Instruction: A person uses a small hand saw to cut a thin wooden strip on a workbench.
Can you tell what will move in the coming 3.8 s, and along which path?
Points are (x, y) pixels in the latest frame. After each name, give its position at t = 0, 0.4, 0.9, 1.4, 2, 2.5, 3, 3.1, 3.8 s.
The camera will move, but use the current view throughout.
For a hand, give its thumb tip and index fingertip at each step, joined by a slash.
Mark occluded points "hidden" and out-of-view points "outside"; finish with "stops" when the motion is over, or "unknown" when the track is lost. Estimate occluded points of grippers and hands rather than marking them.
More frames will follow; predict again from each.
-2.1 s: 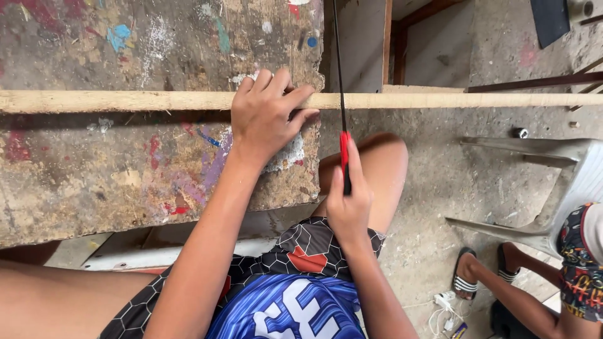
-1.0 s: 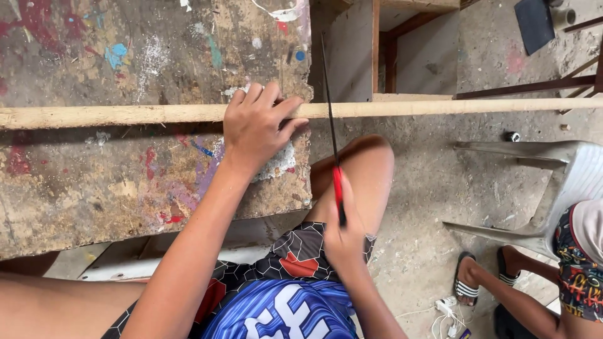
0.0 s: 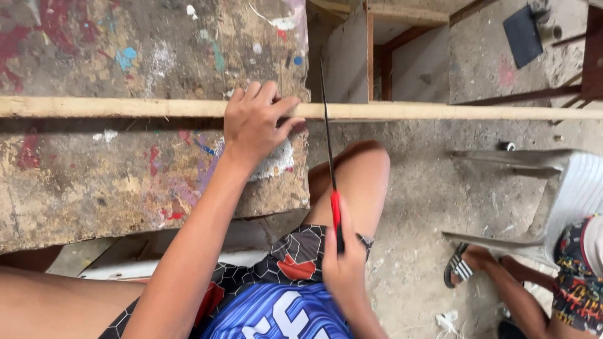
small hand saw with red and black handle: (332, 169) (329, 110) (332, 152) (335, 192) (331, 142) (327, 95) (334, 174) (332, 155) (329, 159)
right hand: (330, 228)/(341, 198) (324, 165)/(335, 135) (327, 203)/(338, 177) (332, 255)/(345, 229) (330, 197)/(341, 173) (327, 140)/(323, 143) (340, 229)/(331, 241) (341, 206)/(330, 220) (333, 210)/(321, 224)

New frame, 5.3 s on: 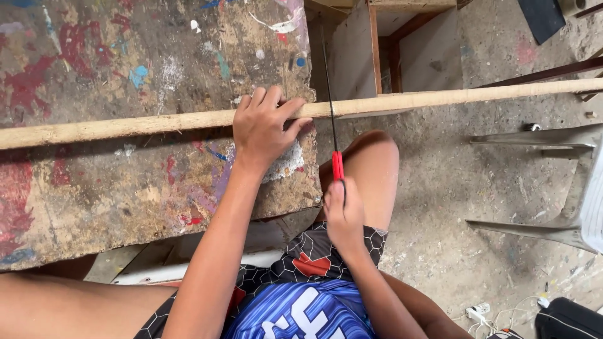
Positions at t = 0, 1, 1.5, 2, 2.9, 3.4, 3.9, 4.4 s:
small hand saw with red and black handle: (334, 135) (342, 149) (338, 123) (344, 179) (334, 132) (345, 176) (335, 122) (338, 127)
right hand: (339, 184)/(328, 195) (358, 200)/(346, 213) (350, 170)/(341, 187) (352, 230)/(339, 243) (337, 181)/(335, 198) (355, 227)/(345, 245) (345, 169)/(338, 189) (348, 172)/(340, 192)

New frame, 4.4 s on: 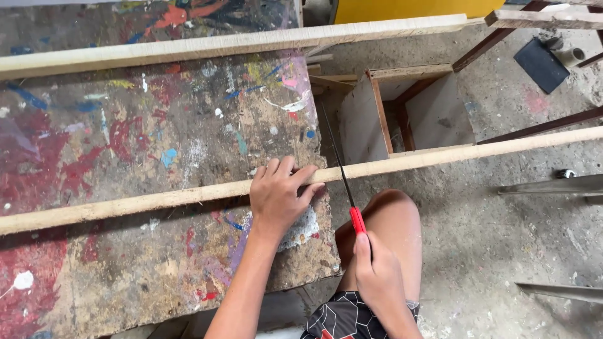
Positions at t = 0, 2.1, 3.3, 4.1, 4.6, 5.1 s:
small hand saw with red and black handle: (348, 191) (349, 171) (344, 184) (341, 182) (358, 228) (363, 239)
left hand: (325, 183)/(313, 169) outside (32, 169)/outside (275, 194)/(269, 179) stops
right hand: (362, 237)/(356, 258) (361, 215)/(356, 235) (354, 229)/(353, 251) (354, 229)/(350, 253) (373, 283)/(360, 297) (374, 298)/(369, 310)

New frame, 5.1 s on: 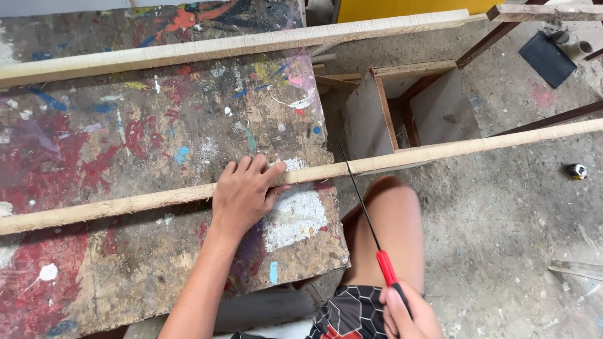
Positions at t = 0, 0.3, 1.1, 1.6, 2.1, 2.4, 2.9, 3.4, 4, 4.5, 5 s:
small hand saw with red and black handle: (372, 231) (371, 222) (365, 208) (370, 227) (352, 173) (370, 226) (347, 166) (374, 241) (358, 200) (352, 192) (381, 257)
right hand: (384, 287)/(379, 299) (386, 290)/(398, 254) (377, 262)/(372, 231) (385, 281)/(379, 254) (359, 226)/(360, 194) (384, 280)/(380, 254) (355, 214)/(354, 183) (387, 300)/(387, 271) (370, 259)/(369, 228) (359, 245)/(362, 217) (396, 311)/(394, 282)

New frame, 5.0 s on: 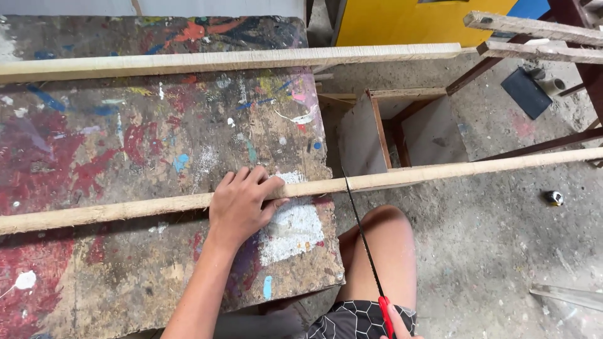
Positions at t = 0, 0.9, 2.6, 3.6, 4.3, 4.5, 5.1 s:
small hand saw with red and black handle: (374, 273) (367, 252) (362, 256) (354, 234) (365, 265) (354, 217) (366, 273)
right hand: (388, 330)/(387, 299) (374, 314)/(379, 296) (367, 309)/(354, 302) (360, 282)/(347, 293) (370, 315)/(365, 333) (360, 263)/(354, 280) (371, 326)/outside

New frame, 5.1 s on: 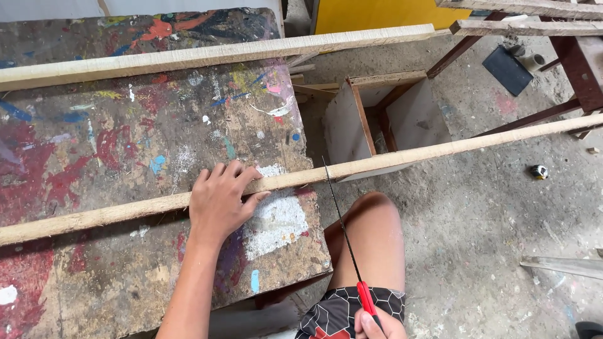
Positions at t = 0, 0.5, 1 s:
small hand saw with red and black handle: (353, 259) (333, 190) (341, 210)
right hand: (361, 309)/(357, 329) (342, 232)/(337, 249) (351, 254)/(344, 272)

